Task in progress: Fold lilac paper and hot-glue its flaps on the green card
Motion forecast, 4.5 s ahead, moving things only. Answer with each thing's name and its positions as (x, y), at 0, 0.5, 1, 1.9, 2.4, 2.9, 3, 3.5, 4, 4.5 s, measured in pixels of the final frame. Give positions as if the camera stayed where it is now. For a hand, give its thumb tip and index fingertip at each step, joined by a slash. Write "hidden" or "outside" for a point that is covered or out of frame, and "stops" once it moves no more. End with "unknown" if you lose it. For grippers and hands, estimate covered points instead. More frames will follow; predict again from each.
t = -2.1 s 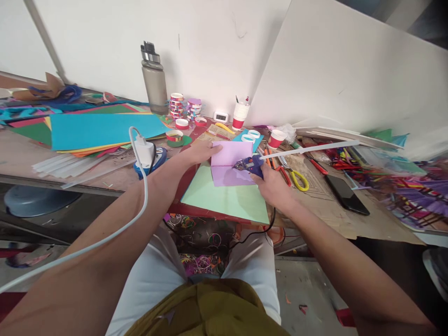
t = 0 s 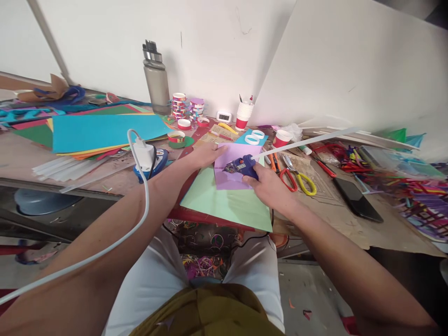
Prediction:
blue hot glue gun: (243, 165) (236, 165) (236, 165) (273, 165) (275, 166) (251, 166) (250, 166) (259, 166) (239, 165) (243, 166)
left hand: (230, 146)/(220, 160) (230, 146)/(222, 159) (229, 146)/(224, 159) (229, 146)/(226, 152) unknown
right hand: (246, 176)/(246, 175) (240, 175)/(239, 172) (238, 175)/(238, 171) (274, 174)/(274, 172) (274, 175)/(275, 172) (255, 176)/(255, 174) (252, 176)/(253, 174) (261, 175)/(260, 174) (243, 175)/(242, 172) (246, 176)/(247, 175)

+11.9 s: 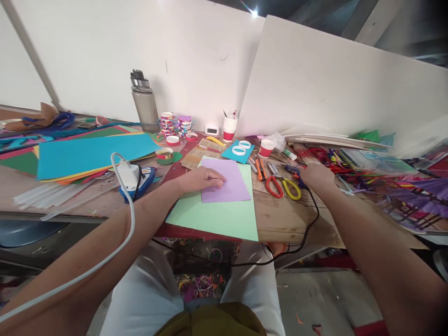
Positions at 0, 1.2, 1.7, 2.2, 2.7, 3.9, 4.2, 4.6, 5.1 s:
left hand: (224, 182)/(222, 189) (219, 146)/(220, 149) (188, 132)/(193, 133) (181, 126)/(189, 130) (186, 131)/(193, 135) (213, 174)/(215, 169) (219, 167)/(217, 163) (226, 176)/(222, 163) (224, 175)/(222, 164)
right hand: (296, 166)/(300, 172) (215, 172)/(218, 161) (195, 163)/(203, 145) (203, 156)/(206, 144) (205, 159)/(209, 147) (212, 176)/(216, 163) (212, 177)/(215, 165) (220, 179)/(215, 164) (220, 178)/(218, 166)

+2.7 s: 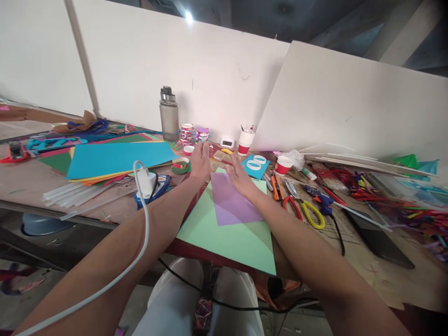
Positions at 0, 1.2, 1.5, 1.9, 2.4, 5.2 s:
left hand: (205, 144)/(211, 147) (226, 188)/(229, 183) (234, 181)/(232, 176) (241, 191)/(236, 177) (238, 190)/(237, 178) (245, 208)/(240, 183)
right hand: (221, 172)/(225, 160) (226, 190)/(230, 176) (226, 191)/(229, 178) (234, 193)/(230, 177) (233, 193)/(232, 179) (244, 198)/(248, 205)

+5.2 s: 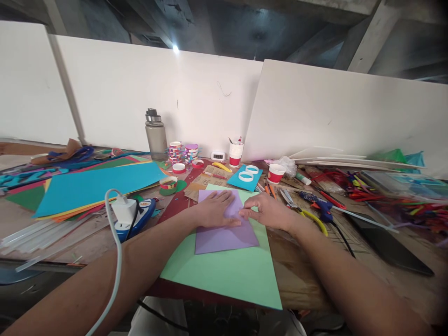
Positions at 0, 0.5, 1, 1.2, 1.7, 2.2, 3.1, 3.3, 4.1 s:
blue card with two white rings: (246, 177) (246, 177) (246, 177) (246, 177) (246, 177) (246, 177) (243, 175) (243, 174) (215, 168)
left hand: (242, 225)/(235, 197) (242, 224)/(236, 198) (241, 219)/(236, 198) (235, 206)/(234, 196) (232, 206)/(231, 194) (231, 206)/(230, 194) (231, 202)/(231, 195) (223, 182)/(225, 182) (212, 164)/(217, 162)
right hand: (238, 215)/(244, 222) (238, 213)/(245, 222) (238, 216)/(248, 226) (236, 215)/(238, 220) (236, 213)/(234, 212) (249, 187)/(250, 180) (243, 182)/(242, 182) (242, 180)/(241, 179) (239, 179)/(241, 177)

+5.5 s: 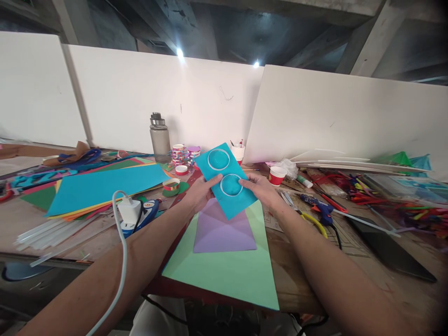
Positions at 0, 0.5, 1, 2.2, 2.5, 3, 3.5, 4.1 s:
lilac paper sheet: (224, 225) (224, 225) (224, 225) (224, 225) (224, 225) (224, 225) (224, 225) (221, 212)
blue card with two white rings: (225, 179) (224, 185) (227, 180) (247, 178) (253, 176) stops
left hand: (225, 174)/(226, 171) (215, 169)/(215, 167) (230, 183)/(229, 176) (227, 180)/(227, 184) (229, 183)/(226, 187) (228, 193)/(226, 194) (226, 206)/(226, 202) (221, 198)/(222, 196)
right hand: (237, 181)/(237, 183) (239, 178)/(236, 182) (241, 178)/(241, 184) (253, 173)/(260, 179) (256, 178)/(261, 179) (260, 184)/(261, 179) (236, 203)/(233, 203) (232, 220)/(224, 206)

